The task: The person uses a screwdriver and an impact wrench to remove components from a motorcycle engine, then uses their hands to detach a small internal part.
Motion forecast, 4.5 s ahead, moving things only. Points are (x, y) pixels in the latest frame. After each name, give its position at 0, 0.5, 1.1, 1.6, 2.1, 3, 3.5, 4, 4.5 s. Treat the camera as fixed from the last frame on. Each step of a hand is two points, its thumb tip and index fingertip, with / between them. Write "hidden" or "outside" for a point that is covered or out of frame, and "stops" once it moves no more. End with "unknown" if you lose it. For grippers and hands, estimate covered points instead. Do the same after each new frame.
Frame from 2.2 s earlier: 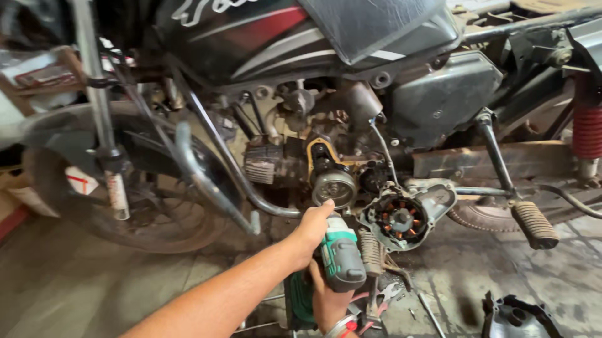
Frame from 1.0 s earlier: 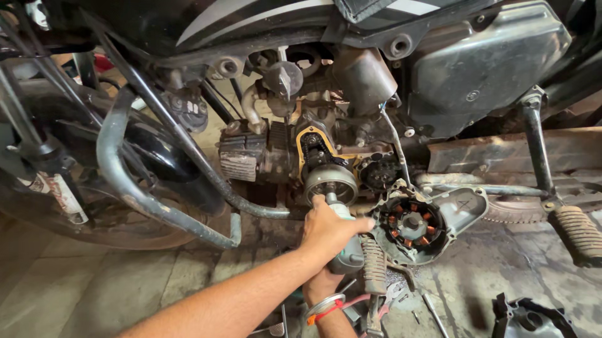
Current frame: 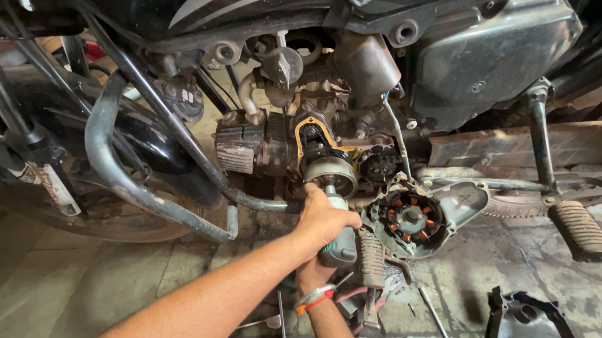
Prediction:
left hand: (356, 221)/(312, 189) (355, 221)/(313, 191) (356, 222)/(317, 190) (354, 221)/(318, 192) (352, 220)/(316, 192) (354, 223)/(318, 194) (326, 178)/(333, 189) (327, 178)/(328, 187) (325, 176)/(327, 183)
right hand: (307, 238)/(333, 228) (307, 236)/(330, 223) (314, 235)/(334, 225) (305, 233)/(335, 224) (305, 235)/(332, 225) (304, 234)/(331, 223) (308, 240)/(324, 231) (309, 243)/(327, 239) (309, 245)/(323, 243)

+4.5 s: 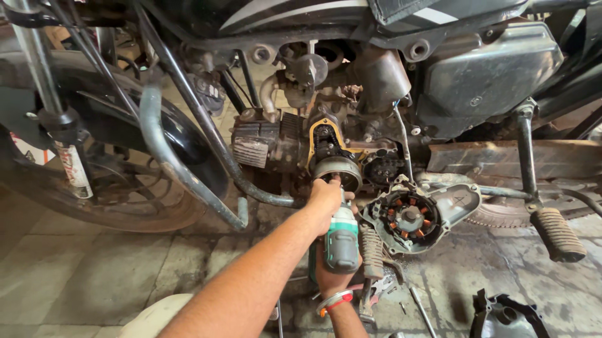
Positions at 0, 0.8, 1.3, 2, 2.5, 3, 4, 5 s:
green and grey cordless impact wrench: (340, 241) (341, 251) (341, 259) (338, 267) (341, 275) (341, 279) (342, 279) (403, 288)
left hand: (337, 177)/(337, 184) (344, 184)/(343, 186) (343, 183)/(345, 185) (343, 181)/(343, 193) (328, 197)/(327, 196) (321, 195)/(321, 196) (319, 193)/(320, 195) (357, 187)/(355, 198)
right hand: (319, 240)/(331, 239) (320, 250)/(336, 250) (321, 258)/(333, 257) (316, 265)/(331, 263) (322, 275)/(333, 275) (323, 279)/(331, 278) (322, 278)/(330, 281) (376, 284)/(375, 278)

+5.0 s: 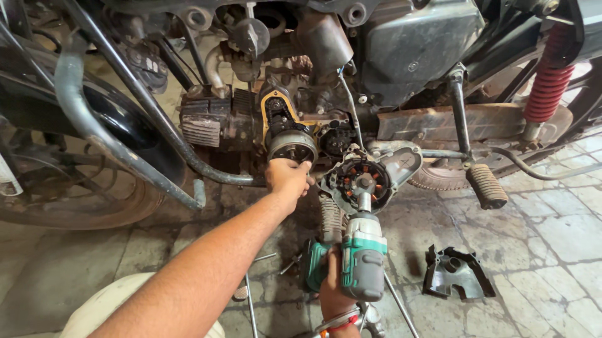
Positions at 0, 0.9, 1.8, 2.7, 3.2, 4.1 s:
green and grey cordless impact wrench: (357, 255) (378, 258) (453, 266) (433, 256) (442, 258) (444, 265)
left hand: (308, 163)/(308, 174) (294, 175)/(286, 174) (305, 169)/(300, 170) (303, 172)/(297, 173) (302, 170)/(293, 170) (296, 152)/(299, 168)
right hand: (333, 255)/(331, 250) (353, 249)/(350, 251) (426, 254)/(424, 257) (417, 263)/(422, 258) (425, 265)/(447, 260) (368, 263)/(382, 260)

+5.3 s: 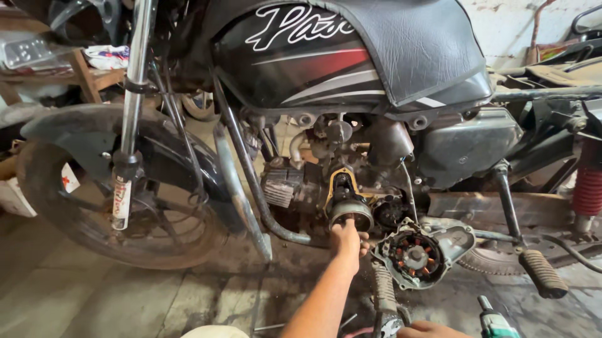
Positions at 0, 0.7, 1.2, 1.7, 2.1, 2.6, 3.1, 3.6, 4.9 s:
left hand: (349, 216)/(354, 223) (336, 179)/(325, 190) (334, 182)/(320, 170) (333, 174)/(332, 172) (332, 174)/(331, 174) (350, 186)/(349, 185) (366, 192)/(364, 193) (366, 193)/(367, 197) (371, 201)/(368, 192)
right hand: outside/(402, 337) (395, 337)/(382, 333) outside outside outside outside outside outside outside

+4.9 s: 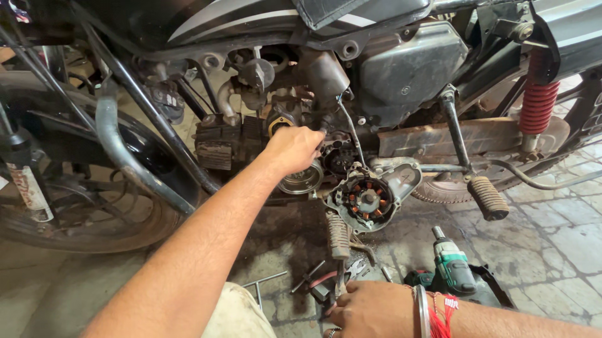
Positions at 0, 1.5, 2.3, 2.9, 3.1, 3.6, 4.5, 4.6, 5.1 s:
left hand: (317, 153)/(313, 144) (266, 128)/(265, 129) (273, 129)/(267, 127) (273, 140)/(263, 137) (275, 147)/(264, 144) (267, 145)/(263, 141) (254, 137)/(251, 132) stops
right hand: outside/(343, 333) (320, 182)/(324, 171) (309, 149)/(319, 147) (305, 154)/(313, 153) (289, 205)/(290, 198) (280, 154)/(277, 142) (257, 161)/(270, 126) (256, 155)/(269, 129) (263, 132)/(272, 136)

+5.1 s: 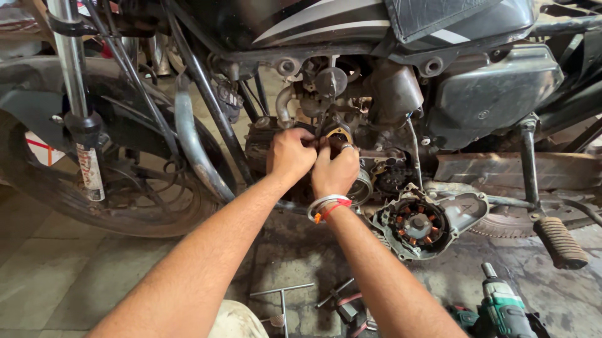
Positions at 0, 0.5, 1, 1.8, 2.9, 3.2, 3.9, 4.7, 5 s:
left hand: (316, 141)/(313, 137) (326, 137)/(321, 134) (337, 144)/(332, 139) (321, 162)/(319, 157) (291, 206)/(291, 199) (291, 203)/(288, 194) (332, 128)/(315, 136) (346, 65)/(337, 104) (351, 82)/(331, 88)
right hand: (324, 138)/(331, 143) (304, 158)/(312, 157) (334, 152)/(335, 151) (336, 169)/(341, 162) (342, 175)/(345, 167) (337, 187)/(368, 163) (341, 193)/(364, 163) stops

